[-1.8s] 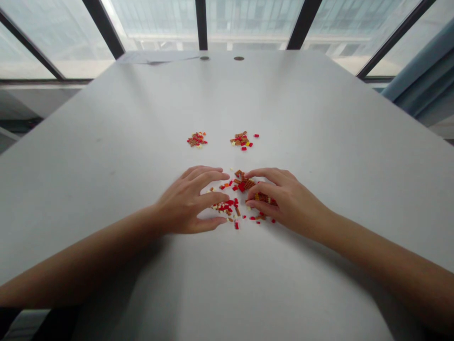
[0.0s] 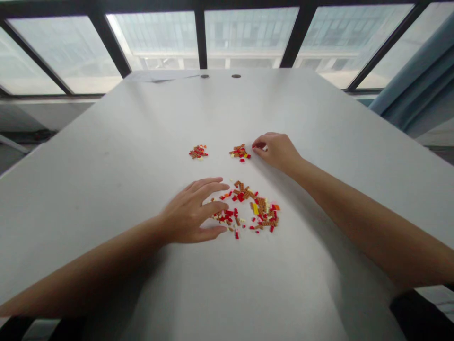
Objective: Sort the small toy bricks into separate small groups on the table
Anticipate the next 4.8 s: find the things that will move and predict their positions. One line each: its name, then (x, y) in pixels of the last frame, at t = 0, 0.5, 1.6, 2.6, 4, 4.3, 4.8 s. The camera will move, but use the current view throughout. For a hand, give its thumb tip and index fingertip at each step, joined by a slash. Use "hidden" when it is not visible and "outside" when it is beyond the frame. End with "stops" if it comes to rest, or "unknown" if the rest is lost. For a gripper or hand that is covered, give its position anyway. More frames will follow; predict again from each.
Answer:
right hand: (254, 148)/(251, 149) (251, 146)/(247, 148) (246, 142)/(241, 142) (248, 143)/(239, 144) (242, 152)/(241, 153) (242, 160)/(244, 151) (242, 155)/(241, 145)

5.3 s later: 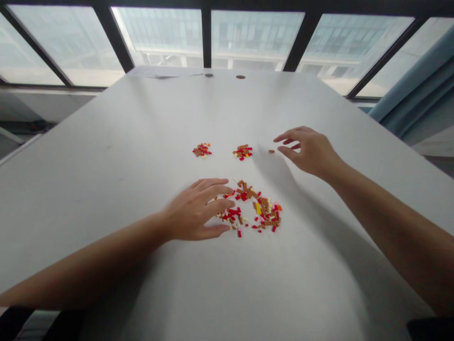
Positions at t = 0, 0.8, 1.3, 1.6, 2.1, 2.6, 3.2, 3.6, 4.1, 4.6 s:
flat brown brick: hidden (242, 183) (249, 185) (255, 178) (271, 154) stops
flat brown brick: hidden hidden hidden hidden (244, 192) (244, 192) (245, 191) (276, 157) stops
left hand: (229, 225)/(233, 207) (230, 223)/(232, 206) (231, 222)/(231, 210) (231, 223)/(233, 206) (230, 235)/(233, 195) (230, 232)/(232, 198) stops
right hand: (278, 148)/(271, 144) (271, 163)/(261, 162) (250, 184)/(248, 186) (258, 177)/(256, 179) (275, 154)/(271, 154) (248, 187)/(246, 188) (248, 187)/(245, 189) (277, 156)/(276, 157) (275, 155)/(273, 153) (245, 200)/(242, 195)

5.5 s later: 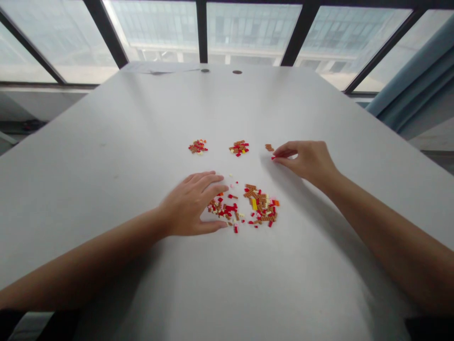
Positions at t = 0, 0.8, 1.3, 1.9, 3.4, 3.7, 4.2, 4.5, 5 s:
small brown brick: hidden hidden hidden hidden (253, 198) (253, 193) (271, 158) (271, 153) (271, 153)
right hand: (275, 158)/(272, 157) (276, 154)/(274, 153) (260, 184)/(255, 184) (256, 185)/(247, 184) (255, 197)/(252, 199) (257, 189)/(254, 192) (276, 156)/(271, 152) (280, 157)/(271, 150) (263, 187)/(261, 188)

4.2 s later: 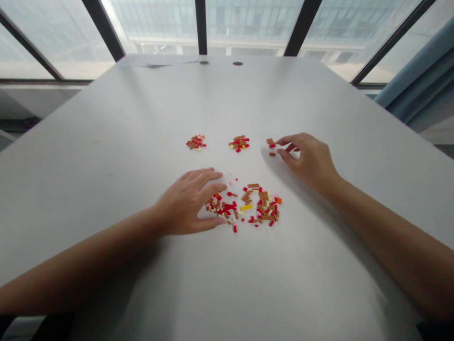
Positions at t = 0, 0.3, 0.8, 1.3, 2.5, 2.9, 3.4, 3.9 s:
small brown brick: hidden hidden hidden hidden (260, 198) (266, 166) (274, 157) (276, 154)
right hand: (277, 152)/(272, 148) (282, 153)/(272, 146) (264, 185)/(261, 186) (265, 193)/(260, 195) (266, 196)/(261, 201) (271, 166)/(264, 171) (279, 152)/(273, 152) (281, 153)/(274, 150)

